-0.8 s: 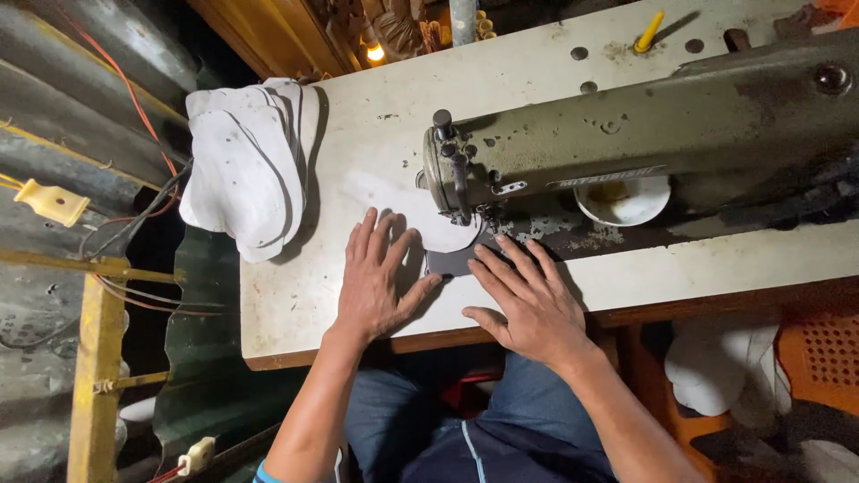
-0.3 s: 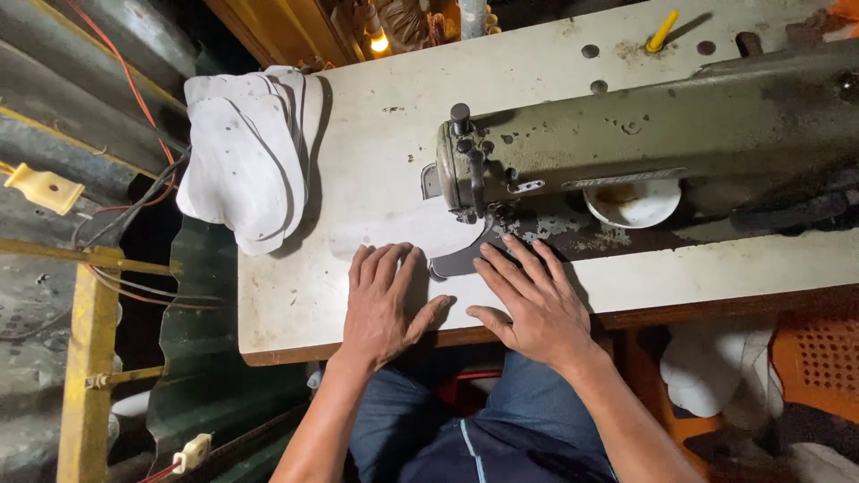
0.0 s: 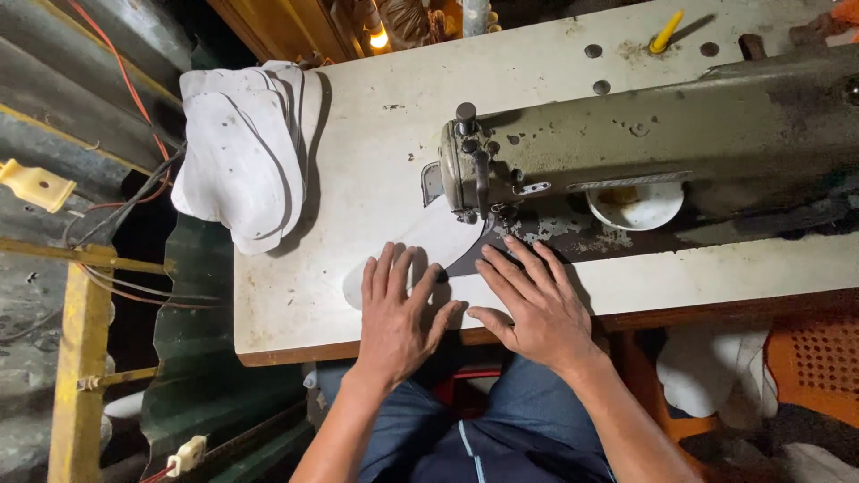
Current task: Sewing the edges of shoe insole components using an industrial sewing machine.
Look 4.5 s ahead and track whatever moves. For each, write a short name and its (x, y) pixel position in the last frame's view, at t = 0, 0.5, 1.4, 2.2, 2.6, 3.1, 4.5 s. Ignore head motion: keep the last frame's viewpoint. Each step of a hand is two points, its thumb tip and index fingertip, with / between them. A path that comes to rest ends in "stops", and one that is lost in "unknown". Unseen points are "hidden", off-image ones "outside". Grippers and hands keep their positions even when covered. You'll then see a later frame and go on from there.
white fabric shoe insole: (413, 250) (436, 263) (461, 259) (460, 246) (461, 239) (456, 231) (454, 219)
left hand: (459, 304)/(436, 265) (459, 325)/(457, 286) (484, 345)/(469, 295) (480, 332)/(460, 276) (478, 321)/(460, 272) (466, 307)/(457, 262) (457, 278)/(446, 236)
right hand: (467, 312)/(475, 265) (481, 298)/(481, 262) (485, 292)/(486, 263) (485, 292)/(487, 262) (486, 292)/(486, 262) (485, 291)/(487, 262) (478, 299)/(479, 267)

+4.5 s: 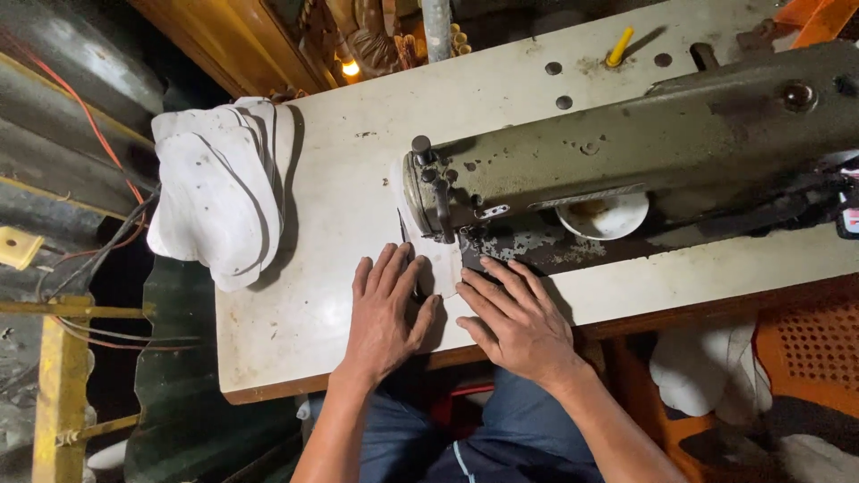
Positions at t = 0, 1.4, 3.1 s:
white fabric shoe insole: (428, 241) (415, 213) (408, 151)
left hand: (437, 299)/(423, 258) (426, 274)/(406, 218) (404, 206)/(404, 222)
right hand: (456, 320)/(456, 287) (536, 395)/(542, 362) (682, 359)/(714, 348)

